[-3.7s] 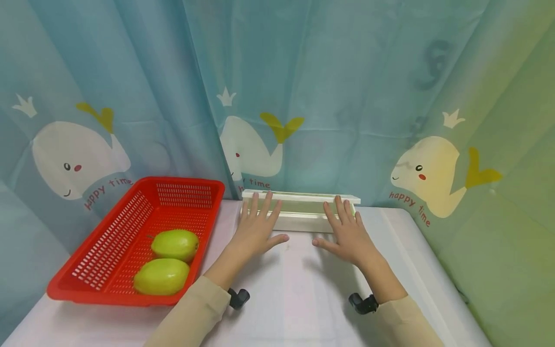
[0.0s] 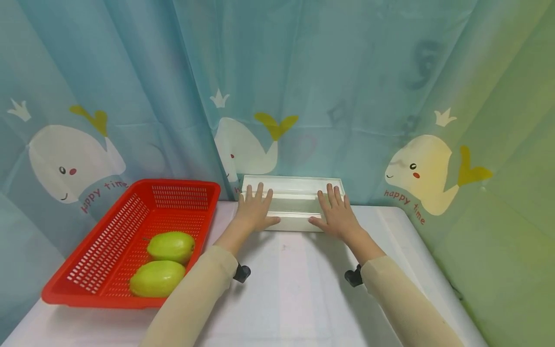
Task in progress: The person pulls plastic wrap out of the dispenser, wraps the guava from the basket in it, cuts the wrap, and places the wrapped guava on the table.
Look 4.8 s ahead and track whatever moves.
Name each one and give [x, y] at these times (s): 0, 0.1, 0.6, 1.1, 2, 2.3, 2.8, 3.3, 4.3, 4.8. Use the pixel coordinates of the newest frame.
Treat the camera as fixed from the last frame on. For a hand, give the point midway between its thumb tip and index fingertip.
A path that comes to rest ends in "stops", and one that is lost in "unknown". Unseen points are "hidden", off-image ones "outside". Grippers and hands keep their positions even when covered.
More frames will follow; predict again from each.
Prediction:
left hand: [275, 204] [276, 203] [268, 209] [267, 207] [261, 204] [260, 205] [257, 204] [257, 203] [253, 201] [251, 202]
right hand: [315, 205] [315, 205] [318, 213] [318, 213] [321, 213] [316, 212] [313, 210] [304, 207] [316, 206] [321, 206]

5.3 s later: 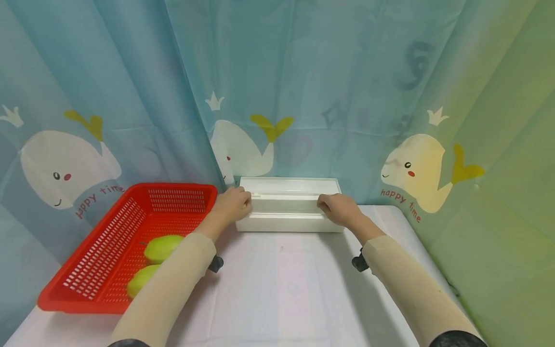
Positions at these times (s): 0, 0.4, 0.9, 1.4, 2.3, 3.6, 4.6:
left hand: [246, 206] [248, 205] [248, 201] [248, 200] [246, 197] [245, 191] [244, 186]
right hand: [319, 207] [320, 206] [322, 204] [323, 201] [323, 199] [326, 194] [327, 190]

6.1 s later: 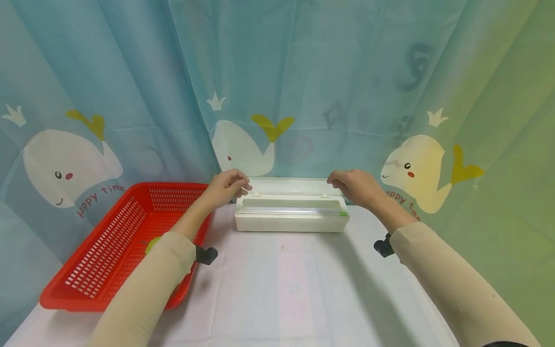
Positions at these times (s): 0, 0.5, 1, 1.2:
left hand: [246, 184] [245, 180] [243, 175] [243, 173]

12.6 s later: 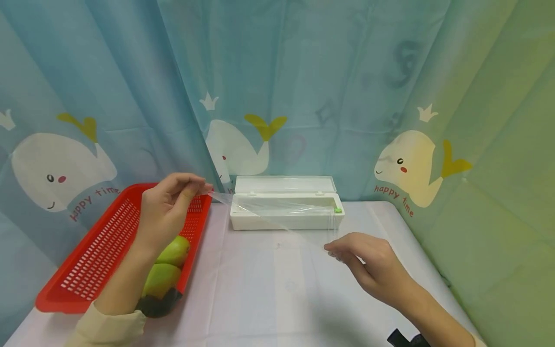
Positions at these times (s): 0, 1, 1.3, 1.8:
clear plastic wrap sheet: [279, 215] [279, 238] [281, 249] [283, 260]
left hand: [201, 185] [203, 239] [208, 264] [216, 289]
right hand: [332, 252] [336, 290] [344, 297] [347, 304]

